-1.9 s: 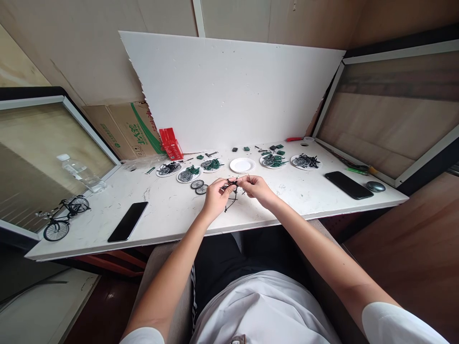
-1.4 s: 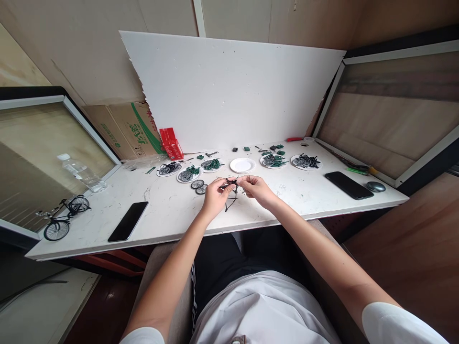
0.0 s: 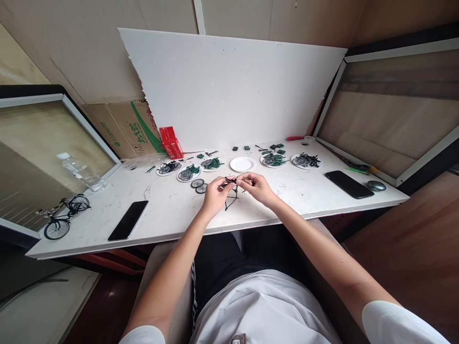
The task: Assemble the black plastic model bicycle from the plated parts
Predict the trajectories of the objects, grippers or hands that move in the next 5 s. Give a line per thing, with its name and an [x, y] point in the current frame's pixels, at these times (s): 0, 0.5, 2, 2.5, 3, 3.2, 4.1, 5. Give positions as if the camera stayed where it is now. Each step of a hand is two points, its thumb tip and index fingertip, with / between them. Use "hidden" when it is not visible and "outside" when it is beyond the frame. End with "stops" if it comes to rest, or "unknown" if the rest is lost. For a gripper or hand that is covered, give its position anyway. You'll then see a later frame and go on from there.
right hand: [237, 181]/[237, 183] [238, 181]/[237, 183] [239, 187]/[240, 186] [239, 186]/[239, 185] [239, 186]/[239, 186] [239, 186]/[239, 186] [250, 172]/[242, 174] [252, 171]/[246, 162]

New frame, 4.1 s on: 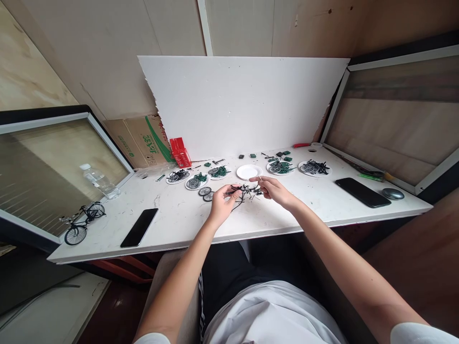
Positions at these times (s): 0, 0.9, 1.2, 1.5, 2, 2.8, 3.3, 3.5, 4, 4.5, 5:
small thin screwdriver: [261, 181] [266, 178] [272, 171] [270, 169] [270, 173] [257, 179] [257, 183] stops
left hand: [241, 190]/[239, 187] [239, 187]/[236, 184] [241, 188]/[238, 185] [242, 189]/[239, 186] [244, 190]/[242, 186] [246, 191]/[244, 187] [249, 194]/[248, 191] stops
right hand: [257, 180]/[250, 182] [259, 179]/[253, 170] [275, 163]/[269, 170] [268, 169]/[274, 168] [269, 165]/[272, 168] [261, 175]/[260, 178] [259, 178]/[257, 186] [258, 178]/[257, 186] [256, 179]/[256, 187] [256, 179]/[256, 187] [262, 175]/[253, 186]

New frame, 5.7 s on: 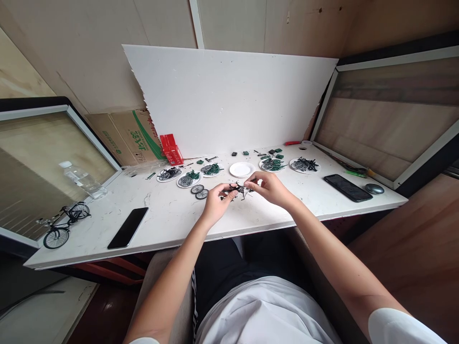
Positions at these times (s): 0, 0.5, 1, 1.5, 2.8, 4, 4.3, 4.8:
left hand: [238, 191]/[237, 186] [238, 191]/[238, 187] [236, 191]/[237, 186] [236, 191]/[236, 187] [231, 189]/[233, 186] stops
right hand: [244, 183]/[247, 188] [244, 181]/[252, 193] [246, 186]/[249, 191] [244, 185]/[252, 196] [243, 188]/[249, 191] stops

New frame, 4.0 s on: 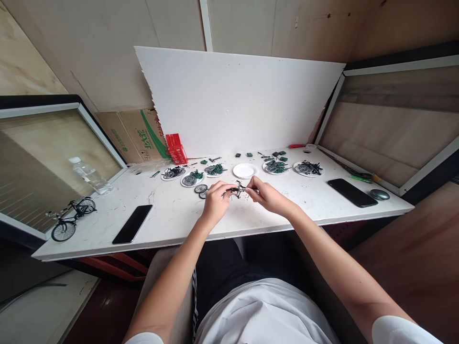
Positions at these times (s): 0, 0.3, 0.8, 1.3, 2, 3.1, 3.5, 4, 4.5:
small thin screwdriver: [250, 188] [250, 188] [251, 189] [249, 189] [249, 190] [241, 193] stops
left hand: [231, 190]/[238, 186] [232, 190]/[238, 187] [234, 190]/[239, 187] [233, 190]/[238, 187] [233, 190]/[237, 187] [227, 191]/[233, 189] [227, 191]/[233, 189] [222, 192]/[234, 189] [227, 191]/[233, 189]
right hand: [246, 189]/[253, 193] [246, 189]/[253, 193] [245, 188]/[252, 194] [246, 191]/[250, 193] [243, 190]/[249, 193] [238, 193]/[241, 200] [239, 197]/[241, 201] [238, 189]/[238, 203] [237, 197]/[238, 199]

